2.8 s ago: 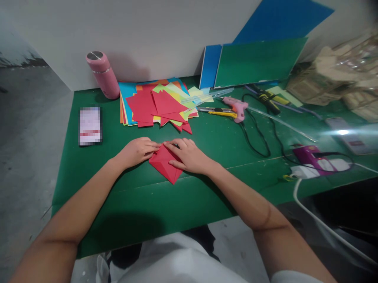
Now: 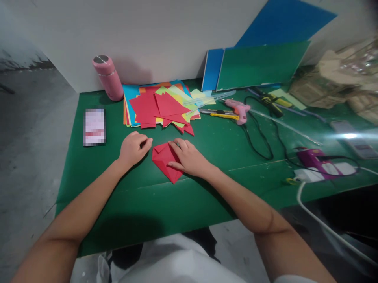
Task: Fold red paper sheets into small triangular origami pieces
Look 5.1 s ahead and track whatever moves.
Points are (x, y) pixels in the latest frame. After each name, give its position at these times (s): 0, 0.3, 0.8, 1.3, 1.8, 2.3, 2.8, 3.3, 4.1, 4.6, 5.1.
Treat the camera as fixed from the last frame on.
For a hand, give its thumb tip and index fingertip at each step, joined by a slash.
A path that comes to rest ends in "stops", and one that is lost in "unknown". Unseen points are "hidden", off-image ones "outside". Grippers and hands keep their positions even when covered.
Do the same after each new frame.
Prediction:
folded red origami paper: (168, 163) (169, 163) (169, 163) (174, 162) (174, 164) (174, 163) (174, 163) (172, 150) (174, 154) (172, 158) (172, 160)
left hand: (153, 141)/(146, 150) (159, 148)/(154, 151) (161, 149)/(158, 151) (167, 158)/(166, 158) (171, 163)/(169, 155) (171, 166)/(164, 157) (172, 167)/(168, 161) (166, 151)/(169, 145) (159, 150)/(157, 154) (157, 165)/(162, 163) (168, 165)/(160, 161)
right hand: (165, 164)/(168, 143) (165, 164)/(168, 142) (166, 164)/(168, 140) (180, 145)/(176, 139) (175, 148)/(174, 144) (181, 155)/(181, 148) (180, 153)/(182, 153) (184, 142)/(182, 141) (186, 146)/(182, 147) (188, 152)/(178, 157) (177, 154)/(173, 155)

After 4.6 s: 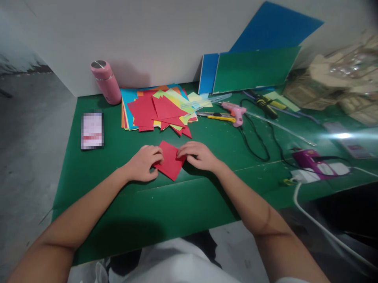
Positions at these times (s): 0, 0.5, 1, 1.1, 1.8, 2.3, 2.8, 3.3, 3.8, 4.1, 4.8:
folded red origami paper: (170, 160) (170, 163) (171, 160) (171, 161) (166, 161) (169, 159) (168, 157) (168, 151) (167, 153) stops
left hand: (155, 168)/(160, 166) (166, 168)/(159, 164) (165, 173)/(158, 164) (165, 174)/(158, 164) (167, 177)/(161, 163) (153, 164)/(161, 164) (166, 169)/(163, 160) (159, 155)/(157, 153) (160, 157)/(155, 154) (160, 158)/(155, 154) (163, 159)/(165, 148)
right hand: (186, 155)/(176, 160) (175, 156)/(171, 158) (186, 156)/(191, 159) (184, 157)/(188, 159) (169, 182)/(171, 167) (183, 153)/(181, 152) (178, 163)/(173, 156) (178, 153)/(178, 156) (177, 155)/(177, 151) (174, 157)/(177, 152) (175, 161)/(175, 154)

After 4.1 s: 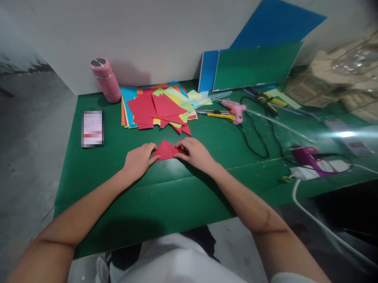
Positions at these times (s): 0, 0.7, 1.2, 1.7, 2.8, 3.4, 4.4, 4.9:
folded red origami paper: (166, 151) (167, 154) (165, 147) (166, 151) (164, 143) (167, 149) (168, 163) (169, 167)
left hand: (160, 155)/(155, 152) (163, 157)/(165, 145) (162, 151)/(157, 137) (165, 154)/(167, 142) (161, 147)/(159, 133) (168, 158)/(169, 144) (168, 147)/(171, 141) (168, 146)/(168, 144)
right hand: (173, 155)/(176, 150) (174, 159)/(175, 152) (177, 144)/(176, 142) (179, 142)/(178, 139) (183, 143)/(178, 136) (182, 144)/(183, 140) (170, 152)/(173, 153) (168, 155)/(168, 155)

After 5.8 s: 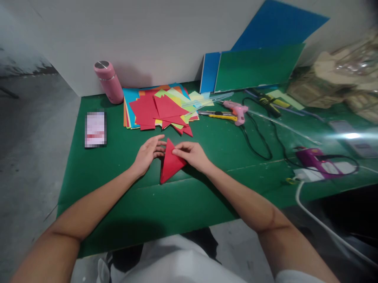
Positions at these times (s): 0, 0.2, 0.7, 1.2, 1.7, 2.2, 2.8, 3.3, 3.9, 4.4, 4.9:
folded red origami paper: (171, 162) (180, 146) (182, 143) (173, 147) (176, 157) (176, 160) (174, 162) (175, 157) (169, 177) (167, 179) (168, 153)
left hand: (161, 137)/(164, 139) (169, 146)/(166, 144) (170, 153)/(167, 150) (156, 138)/(154, 138) (162, 144)/(159, 143) (163, 147)/(159, 146) (158, 150)/(162, 146) (163, 144)/(161, 144) (172, 154)/(168, 152) (174, 156)/(167, 154) (163, 144)/(155, 137)
right hand: (172, 151)/(174, 152) (185, 136)/(187, 137) (189, 133)/(191, 136) (180, 144)/(186, 138) (182, 154)/(179, 146) (180, 157)/(177, 152) (179, 159)/(177, 154) (179, 154)/(178, 150) (176, 150)/(176, 156) (174, 151)/(179, 158) (185, 136)/(186, 145)

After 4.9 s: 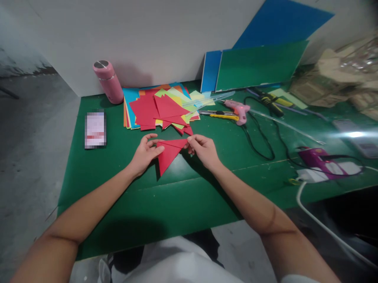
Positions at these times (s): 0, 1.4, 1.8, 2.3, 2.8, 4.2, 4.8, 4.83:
left hand: (163, 145)/(156, 137) (167, 157)/(167, 159) (170, 159)/(167, 157) (164, 154)/(164, 148) (167, 155)/(168, 159) (170, 161)/(170, 162) stops
right hand: (186, 137)/(187, 146) (178, 156)/(179, 150) (174, 158)/(175, 151) (177, 154)/(174, 151) (180, 154)/(177, 157) (181, 154)/(178, 158) (177, 159)/(175, 161) (177, 159)/(174, 161)

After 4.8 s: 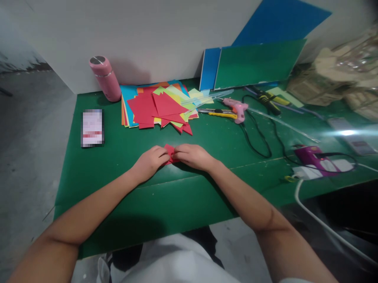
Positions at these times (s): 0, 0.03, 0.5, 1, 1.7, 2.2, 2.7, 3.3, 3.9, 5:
folded red origami paper: (171, 154) (171, 154) (171, 154) (171, 154) (169, 152) (172, 155) (168, 153) (167, 148) (183, 136) (186, 128)
left hand: (169, 159)/(170, 160) (169, 159)/(169, 160) (169, 160)/(170, 162) (168, 164)/(175, 163) (168, 169)/(174, 161) (165, 165)/(165, 161) (164, 161)/(162, 162) (187, 131)/(199, 129) (186, 114)/(194, 112) (165, 118)/(168, 118)
right hand: (175, 157)/(173, 159) (176, 157)/(173, 159) (177, 157)/(173, 159) (180, 155)/(175, 158) (176, 155)/(162, 155) (184, 151)/(174, 154) (176, 161)/(167, 159) (169, 156)/(169, 153) (180, 145)/(182, 142) (199, 131)/(191, 141)

